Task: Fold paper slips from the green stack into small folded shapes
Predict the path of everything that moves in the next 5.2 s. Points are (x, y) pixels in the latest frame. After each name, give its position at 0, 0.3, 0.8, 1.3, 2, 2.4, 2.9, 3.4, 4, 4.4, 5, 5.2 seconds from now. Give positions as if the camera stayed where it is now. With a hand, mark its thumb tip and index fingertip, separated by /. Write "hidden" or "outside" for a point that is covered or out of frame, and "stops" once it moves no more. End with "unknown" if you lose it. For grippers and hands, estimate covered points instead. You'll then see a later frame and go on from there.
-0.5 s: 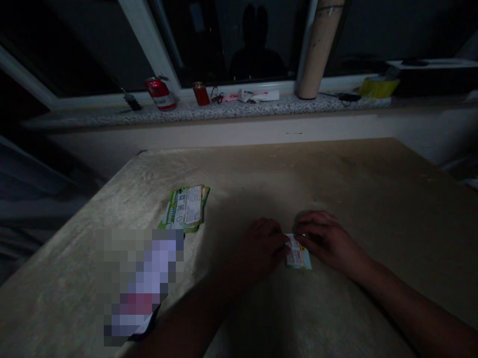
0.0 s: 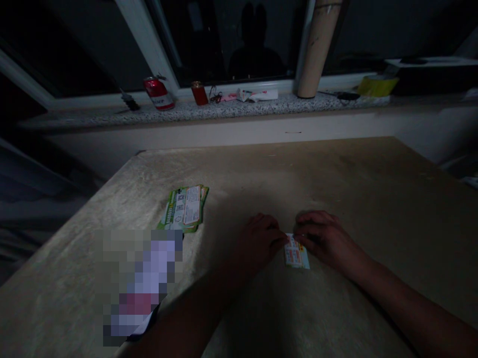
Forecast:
folded printed paper slip: (297, 253) (297, 252) (297, 253) (298, 254) (296, 254) (297, 253) (295, 257) (291, 240) (299, 234) (300, 237) (295, 230) (295, 234)
left hand: (288, 242)/(287, 241) (287, 242)/(285, 242) (287, 263)/(286, 240) (290, 256)/(285, 237) (281, 233)/(281, 234) (293, 263)/(286, 239) (285, 245)/(286, 231) (279, 229)/(276, 225) (289, 236)/(287, 240) (289, 236)/(289, 240) (282, 229)/(284, 231) (284, 230)/(286, 237)
right hand: (298, 237)/(294, 237) (299, 238)/(295, 237) (298, 239)/(296, 237) (298, 238)/(295, 238) (296, 238)/(296, 235) (297, 238)/(295, 233) (297, 241)/(294, 240) (297, 237)/(296, 238) (303, 236)/(299, 234) (303, 234)/(297, 232) (301, 233)/(297, 221) (302, 235)/(298, 224)

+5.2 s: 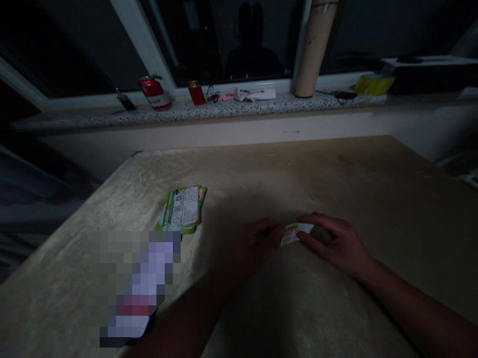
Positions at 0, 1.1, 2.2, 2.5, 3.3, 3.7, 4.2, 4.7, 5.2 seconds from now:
folded printed paper slip: (294, 234) (284, 231) (285, 232) (285, 235) (286, 230) (287, 230) (284, 225) (292, 233) (293, 242)
left hand: (282, 230)/(285, 237) (277, 229)/(275, 231) (275, 237)/(272, 241) (274, 240)/(272, 243) (279, 236)/(273, 240) (277, 237)/(272, 240) (278, 234)/(273, 244) (274, 249)/(286, 239) (290, 270)/(292, 257)
right hand: (300, 235)/(296, 224) (297, 253)/(291, 254) (291, 244)/(287, 245) (292, 239)/(290, 242) (295, 233)/(292, 239) (293, 231)/(291, 238) (298, 238)/(292, 236) (306, 232)/(302, 241) (305, 239)/(289, 226)

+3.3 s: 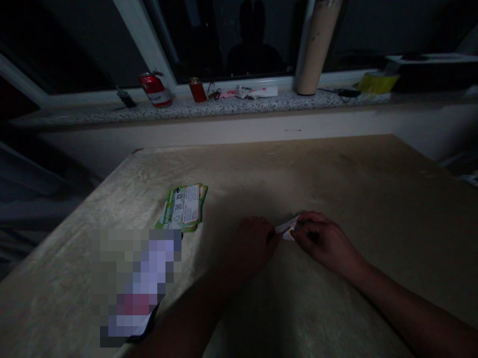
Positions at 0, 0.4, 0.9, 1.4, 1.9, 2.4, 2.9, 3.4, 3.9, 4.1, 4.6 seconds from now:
folded printed paper slip: (288, 229) (288, 229) (285, 224) (293, 232) (294, 241) (297, 236) stops
left hand: (280, 235)/(274, 239) (278, 236)/(273, 239) (279, 233)/(274, 242) (275, 248)/(288, 238) (291, 269)/(293, 256) (290, 246)/(289, 244) (289, 240)/(285, 241) (288, 239)/(286, 241) (289, 239)/(286, 239) (288, 238)/(284, 241) (285, 236)/(281, 240)
right hand: (296, 232)/(293, 238) (295, 230)/(292, 237) (299, 237)/(294, 235) (308, 231)/(303, 240) (306, 238)/(290, 225) (302, 240)/(291, 219) (303, 241)/(291, 224) (300, 242)/(299, 248) unknown

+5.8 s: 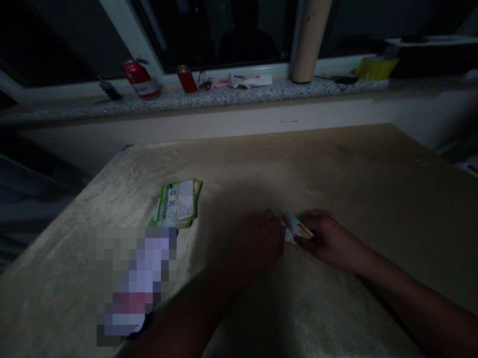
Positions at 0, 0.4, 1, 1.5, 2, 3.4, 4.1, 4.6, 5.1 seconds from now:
right hand: (296, 237)/(294, 242) (296, 231)/(301, 241) (297, 231)/(301, 239) (297, 231)/(300, 239) (297, 231)/(301, 240) (298, 239)/(296, 235) (299, 240)/(284, 235) (298, 239)/(281, 228) (303, 238)/(280, 228)

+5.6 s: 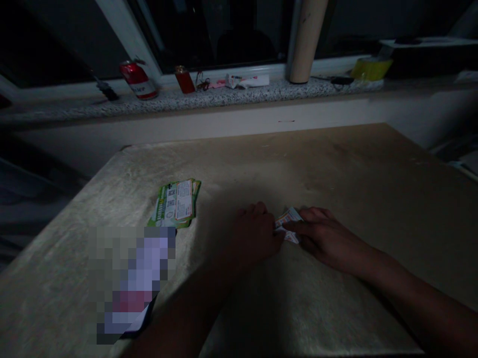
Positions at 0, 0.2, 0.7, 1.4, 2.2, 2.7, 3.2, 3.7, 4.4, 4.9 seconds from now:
folded printed paper slip: (288, 224) (288, 223) (286, 225) (288, 224) (289, 223) (300, 226) (297, 251) (292, 252) stops
left hand: (283, 232)/(271, 232) (280, 233)/(270, 233) (269, 230)/(265, 230) (277, 231)/(276, 235) (297, 245)/(276, 231) (285, 234)/(288, 229) (285, 242)/(286, 238) (280, 241)/(275, 241) (282, 239)/(277, 237) (283, 240)/(284, 237)
right hand: (302, 237)/(278, 227) (302, 236)/(279, 228) (300, 236)/(280, 230) (300, 237)/(279, 228) (300, 238)/(282, 229) (306, 240)/(283, 225) (291, 228)/(294, 231) (289, 234)/(288, 233) (291, 231)/(289, 235) (292, 227)/(292, 226)

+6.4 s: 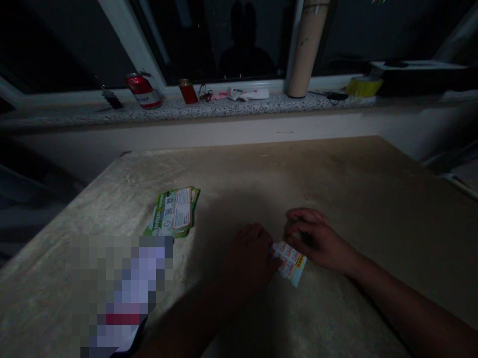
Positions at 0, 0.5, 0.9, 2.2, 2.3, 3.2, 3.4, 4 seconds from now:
folded printed paper slip: (289, 263) (288, 263) (287, 256) (283, 261) (285, 265) (282, 237) (280, 231) (282, 226)
left hand: (278, 259)/(271, 250) (282, 253)/(281, 253) (280, 247)/(280, 251) (279, 248)/(270, 226) (280, 251)/(271, 227) (281, 249)/(285, 247) (276, 238)/(277, 250) (276, 228)/(271, 243)
right hand: (289, 240)/(287, 237) (283, 249)/(287, 248) (285, 237)/(284, 238) (299, 242)/(291, 242) (298, 251)/(288, 247) (300, 248)/(293, 244) (295, 242)/(292, 239) (294, 232)/(298, 242)

